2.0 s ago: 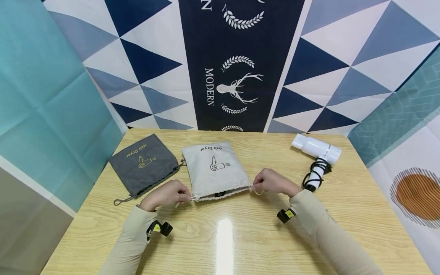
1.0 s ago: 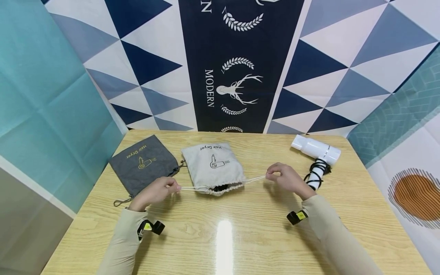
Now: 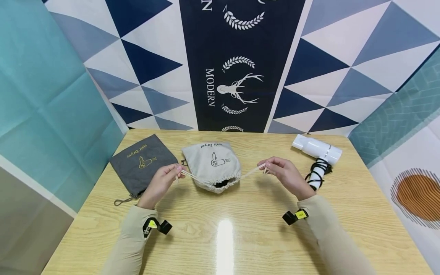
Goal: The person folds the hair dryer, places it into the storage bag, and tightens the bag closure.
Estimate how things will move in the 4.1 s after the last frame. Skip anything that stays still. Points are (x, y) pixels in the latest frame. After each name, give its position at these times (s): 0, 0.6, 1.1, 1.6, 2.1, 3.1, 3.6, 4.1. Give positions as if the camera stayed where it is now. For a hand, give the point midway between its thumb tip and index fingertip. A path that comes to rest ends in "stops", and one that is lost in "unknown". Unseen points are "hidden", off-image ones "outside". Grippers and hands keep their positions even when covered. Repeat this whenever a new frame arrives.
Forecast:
beige drawstring bag: (213, 166) (213, 161) (213, 159) (214, 159) (217, 158) (246, 190) (248, 167) (249, 153)
left hand: (187, 171) (184, 160) (170, 160) (167, 161) (178, 158) (202, 168) (201, 154) (206, 150)
right hand: (270, 164) (270, 156) (281, 157) (287, 157) (294, 155) (311, 209) (297, 189) (295, 165)

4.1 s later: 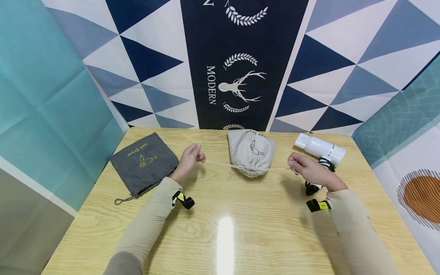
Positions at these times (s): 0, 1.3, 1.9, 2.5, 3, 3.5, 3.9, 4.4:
left hand: (207, 148) (212, 151) (203, 154) (202, 158) (202, 155) (198, 154) stops
right hand: (297, 165) (311, 148) (318, 151) (322, 155) stops

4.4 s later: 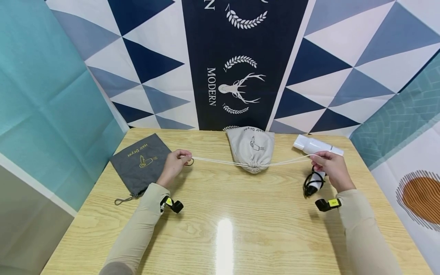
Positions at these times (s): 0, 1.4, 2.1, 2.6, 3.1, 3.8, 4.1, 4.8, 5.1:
white hair dryer with black cord: (322, 158) (322, 158) (322, 158) (322, 158) (322, 158) (316, 162) (311, 165) (304, 169) (305, 170)
left hand: (198, 155) (206, 153) (239, 136) (271, 137) (292, 149) (300, 159) (302, 160) (301, 165) (300, 168)
right hand: (319, 156) (319, 158) (332, 158) (339, 166) (327, 176) (326, 181) (326, 183) (325, 183) (323, 182)

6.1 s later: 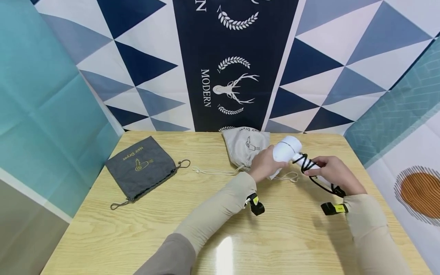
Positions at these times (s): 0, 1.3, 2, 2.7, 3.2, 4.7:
white hair dryer with black cord: (294, 157) (264, 153) (249, 159) (241, 164) (237, 167) (226, 178)
left hand: (289, 159) (256, 149) (243, 156) (236, 162) (232, 166) (227, 166)
right hand: (312, 168) (285, 160) (271, 164) (261, 177) (260, 183) (253, 190)

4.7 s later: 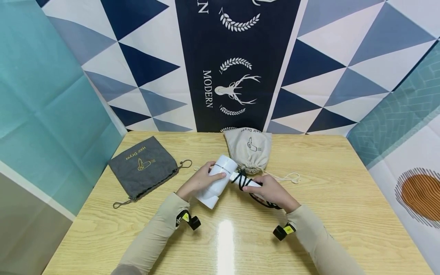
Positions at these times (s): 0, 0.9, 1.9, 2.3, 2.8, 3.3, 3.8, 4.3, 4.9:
right hand: (254, 190) (252, 193) (247, 194) (247, 194) (245, 192) (246, 189) (245, 180) (246, 181) (251, 180)

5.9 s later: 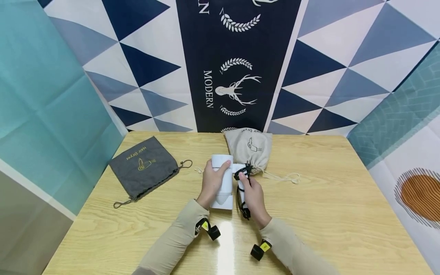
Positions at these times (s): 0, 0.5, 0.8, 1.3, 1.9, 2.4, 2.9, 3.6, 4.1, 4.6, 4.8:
left hand: (231, 159) (231, 159) (229, 160) (225, 158) (225, 157) (227, 159) (221, 161) (207, 161) (191, 163) (176, 169) (170, 173)

